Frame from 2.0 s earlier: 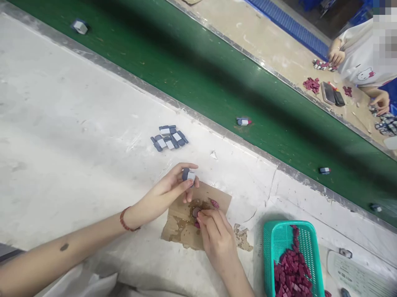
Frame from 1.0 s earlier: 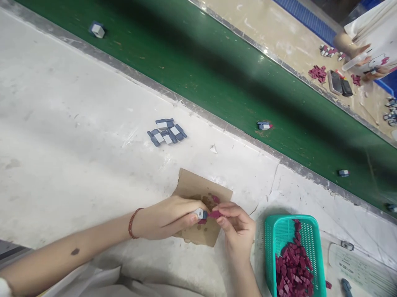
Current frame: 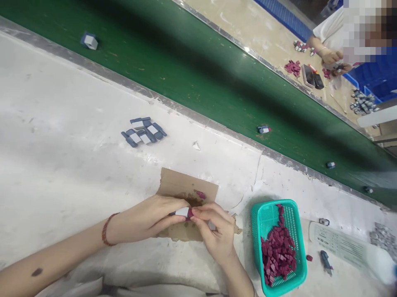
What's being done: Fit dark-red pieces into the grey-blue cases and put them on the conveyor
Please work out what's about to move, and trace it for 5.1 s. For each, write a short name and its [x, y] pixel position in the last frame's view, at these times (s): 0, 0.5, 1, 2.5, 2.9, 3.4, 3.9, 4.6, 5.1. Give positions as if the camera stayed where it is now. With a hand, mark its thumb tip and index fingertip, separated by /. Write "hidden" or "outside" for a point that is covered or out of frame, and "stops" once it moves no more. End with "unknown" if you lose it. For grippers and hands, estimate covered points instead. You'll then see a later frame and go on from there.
grey-blue case: [181, 212] [188, 144] [307, 156] stops
grey-blue case: [90, 41] [90, 41] [90, 41] [153, 175] [163, 181] [175, 199] [178, 203] [198, 216] [211, 125]
dark-red piece: [190, 213] [202, 147] [310, 151] stops
dark-red piece: hidden hidden [274, 236] [173, 207] [178, 206] [188, 201] [185, 203] [213, 220] [221, 124]
left hand: [187, 215]/[185, 223] [197, 149]/[196, 148] [204, 97]/[205, 97] [178, 176]/[179, 166] [178, 191]/[187, 175] [182, 201]/[193, 197] [185, 208]/[192, 206] [188, 217]/[198, 215] [208, 123]/[205, 122]
right hand: [193, 216]/[185, 216] [268, 243]/[263, 237] [268, 238]/[269, 230] [186, 205]/[183, 222] [188, 202]/[186, 212] [202, 199]/[201, 204] [196, 201]/[194, 208] [203, 213]/[197, 214] [272, 240]/[266, 235]

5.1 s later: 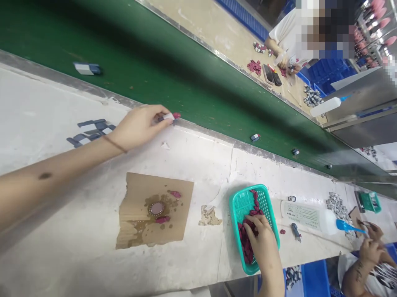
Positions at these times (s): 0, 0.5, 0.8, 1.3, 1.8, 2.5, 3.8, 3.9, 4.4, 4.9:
grey-blue case: [166, 118] [266, 142] stops
grey-blue case: [87, 69] [105, 71] [111, 72] [88, 161] [95, 181] [109, 187] [130, 203] [132, 204] [158, 138] [194, 111]
dark-red piece: [177, 116] [181, 98] [181, 98] [181, 98] [181, 98] [181, 98] [181, 98] [181, 98] hidden hidden
dark-red piece: hidden [249, 217] [237, 208] [178, 193] [129, 201] [137, 198] [131, 198] [132, 200] [169, 137] [198, 111]
left hand: [173, 118]/[172, 119] [142, 85]/[141, 73] [117, 71]/[124, 75] [151, 175]/[155, 165] [141, 200]/[151, 183] [142, 195]/[150, 199] [150, 208]/[153, 214] [152, 210]/[156, 216] [165, 140]/[165, 140] [177, 101]/[179, 96]
right hand: [249, 221]/[244, 218] [249, 219]/[253, 218] [237, 208]/[239, 206] [188, 199]/[190, 195] [160, 208]/[149, 209] [163, 204]/[158, 206] [157, 205]/[151, 209] [155, 206]/[149, 210] [257, 199]/[253, 193] [254, 194]/[251, 195]

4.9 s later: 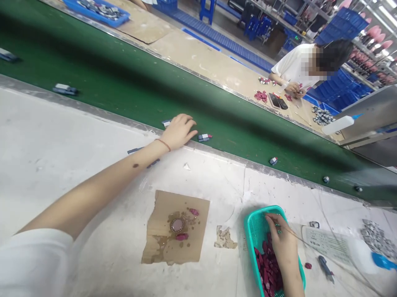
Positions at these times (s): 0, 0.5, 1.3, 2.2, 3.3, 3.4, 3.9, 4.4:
grey-blue case: [167, 124] [177, 138] [159, 199] [152, 198] [164, 218] [163, 219] [176, 213] [201, 135]
dark-red piece: hidden [238, 217] [187, 211] [164, 215] [161, 212] [161, 213] [178, 212] [208, 135]
left hand: [196, 131]/[197, 126] [175, 133]/[181, 137] [170, 206]/[168, 198] [166, 205]/[169, 197] [170, 221]/[180, 219] [170, 222]/[180, 220] [183, 218]/[191, 212] [204, 136]/[204, 132]
right hand: [267, 216]/[264, 217] [240, 218]/[233, 212] [195, 210]/[197, 212] [174, 219]/[173, 235] [174, 214]/[177, 226] [174, 215]/[176, 227] [188, 211]/[186, 217] [268, 242]/[262, 238]

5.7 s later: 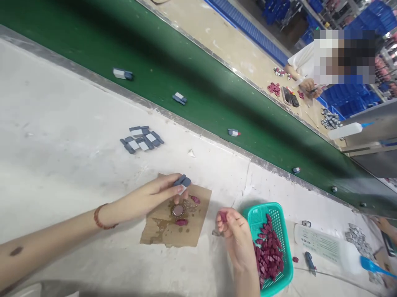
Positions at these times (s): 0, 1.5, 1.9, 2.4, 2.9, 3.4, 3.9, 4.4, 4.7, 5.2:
grey-blue case: [182, 183] [159, 189] [165, 200] [167, 206] [189, 169] [227, 128] stops
grey-blue case: [180, 98] [180, 98] [180, 98] [180, 98] [180, 98] [180, 98] [180, 98] [230, 143] [253, 163] [174, 179]
dark-red piece: [223, 217] [183, 202] [181, 201] [177, 207] [201, 172] [218, 150] [232, 131] stops
dark-red piece: hidden hidden hidden hidden hidden hidden hidden hidden [277, 234] [184, 209]
left hand: [189, 188]/[186, 196] [172, 198]/[166, 191] [176, 209]/[169, 202] [175, 212]/[171, 206] [194, 173]/[194, 169] [209, 123]/[209, 114] [245, 171]/[244, 167] [263, 154]/[266, 154] [251, 157]/[247, 161] [180, 180]/[179, 176]
right hand: [226, 213]/[218, 212] [188, 196]/[186, 207] [189, 195]/[187, 204] [182, 204]/[178, 211] [223, 198]/[211, 195] [272, 238]/[267, 233] [265, 236]/[259, 231] [270, 235]/[263, 234] [274, 230]/[265, 229] [186, 206]/[183, 216]

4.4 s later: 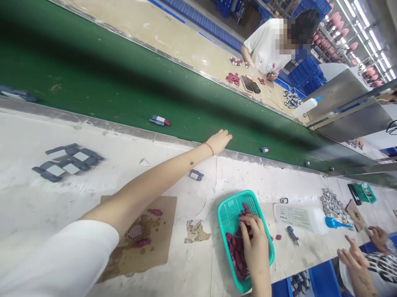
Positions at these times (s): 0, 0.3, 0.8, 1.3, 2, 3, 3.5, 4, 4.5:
grey-blue case: [209, 143] [207, 154] [136, 194] [127, 204] [123, 222] [105, 229] [111, 114] [119, 119] [119, 119]
grey-blue case: [16, 94] [16, 94] [16, 94] [16, 94] [16, 94] [16, 94] [16, 94] [166, 134] [123, 156]
dark-red piece: hidden [231, 222] [104, 230] [88, 228] [85, 222] [90, 225] [117, 113] [131, 119] [131, 119]
dark-red piece: hidden hidden hidden hidden hidden hidden hidden [236, 216] [184, 223]
left hand: [228, 143]/[231, 142] [209, 148]/[207, 153] [109, 195]/[117, 190] [102, 205]/[113, 201] [112, 221]/[133, 220] [123, 224]/[126, 242] [126, 113]/[126, 110] [171, 138]/[176, 132] [155, 160]/[157, 154]
right hand: [243, 221]/[239, 222] [238, 217]/[233, 218] [134, 221]/[135, 233] [122, 222]/[127, 239] [132, 210]/[140, 222] [128, 214]/[133, 227] [241, 218]/[237, 214] [238, 217]/[238, 215] [186, 217]/[188, 220]

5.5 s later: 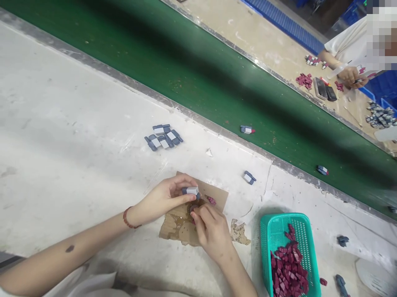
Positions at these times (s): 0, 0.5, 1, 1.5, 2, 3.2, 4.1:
grey-blue case: [249, 177] [249, 177] [249, 177] [249, 177] [249, 177] [241, 177] [190, 190]
grey-blue case: [191, 192] [195, 202] [194, 205] [197, 208] [215, 123] [243, 127] [243, 127]
dark-red piece: [194, 211] [208, 204] [202, 205] [208, 211] [227, 127] [250, 131] [250, 131]
dark-red piece: hidden hidden hidden hidden hidden [236, 225] [194, 212]
left hand: [198, 195]/[194, 189] [198, 205]/[206, 200] [199, 207]/[207, 201] [204, 214]/[209, 210] [225, 126]/[222, 125] [241, 177]/[242, 179] [194, 198]/[203, 188]
right hand: [197, 212]/[191, 224] [216, 202]/[213, 206] [205, 204]/[202, 208] [209, 207]/[204, 214] [275, 259]/[269, 254] [236, 226]/[236, 224] [196, 216]/[185, 217]

